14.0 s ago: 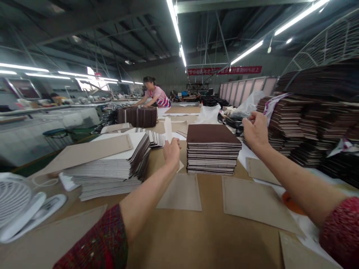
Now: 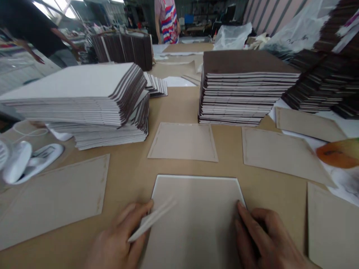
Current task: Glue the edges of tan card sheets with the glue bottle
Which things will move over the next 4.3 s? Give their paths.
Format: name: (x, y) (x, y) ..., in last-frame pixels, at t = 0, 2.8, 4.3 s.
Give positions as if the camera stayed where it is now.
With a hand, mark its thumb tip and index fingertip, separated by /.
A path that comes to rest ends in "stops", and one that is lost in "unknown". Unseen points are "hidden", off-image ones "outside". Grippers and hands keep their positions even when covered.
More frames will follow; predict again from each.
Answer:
tan card sheet: (194, 228) (200, 234) (200, 234)
glue bottle with green nozzle: (340, 154) (331, 202) (179, 186)
bunch of white strips: (151, 220) outside outside
left hand: (144, 219)/(151, 205) (175, 252)/(195, 233) (175, 268)/(194, 239)
right hand: (236, 226)/(234, 203) (307, 188)/(278, 158) (179, 189)/(177, 182)

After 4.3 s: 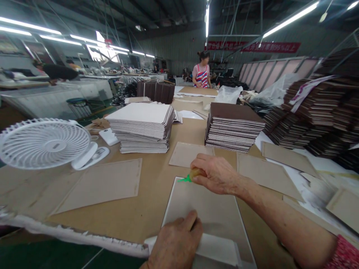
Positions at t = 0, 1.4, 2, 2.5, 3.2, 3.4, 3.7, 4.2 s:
glue bottle with green nozzle: (197, 174) (205, 173) (202, 170) (217, 170) (244, 175) (253, 177) (256, 177) (221, 171)
left hand: (187, 239)/(200, 225) (181, 239)/(199, 226) (180, 241)/(200, 225) stops
right hand: (197, 177)/(195, 173) (202, 174)/(202, 171) (199, 172)/(197, 170) (215, 173)/(213, 172) (244, 179)/(242, 177) (253, 181)/(250, 179) (257, 182)/(252, 180) (219, 176)/(217, 172)

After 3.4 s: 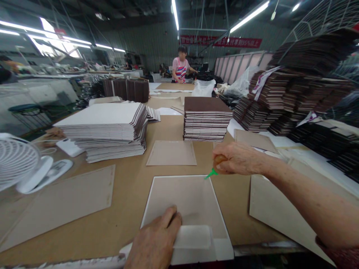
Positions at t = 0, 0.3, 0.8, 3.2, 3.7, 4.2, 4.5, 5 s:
glue bottle with green nozzle: (220, 162) (223, 162) (192, 162) (268, 154) stops
right hand: (221, 166)/(219, 164) (225, 166)/(221, 165) (192, 167)/(190, 163) (270, 150)/(274, 150) (271, 150)/(273, 155) (224, 158)/(233, 168) (218, 183)/(230, 198) (215, 216)/(212, 215)

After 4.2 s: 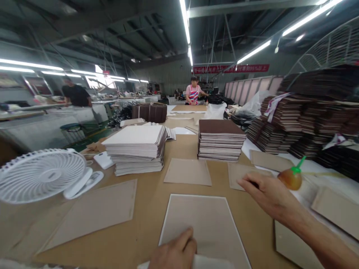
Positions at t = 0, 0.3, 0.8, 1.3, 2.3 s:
bunch of white strips: (199, 263) (199, 263) (199, 263) (195, 231) (152, 221)
left hand: outside/(197, 245) outside/(195, 244) (182, 259)/(196, 249) (214, 246)/(215, 268) (173, 215)/(168, 227)
right hand: (240, 179)/(249, 190) (235, 205)/(249, 222) (234, 241)/(230, 241) (204, 209)/(210, 217) (223, 208)/(227, 214)

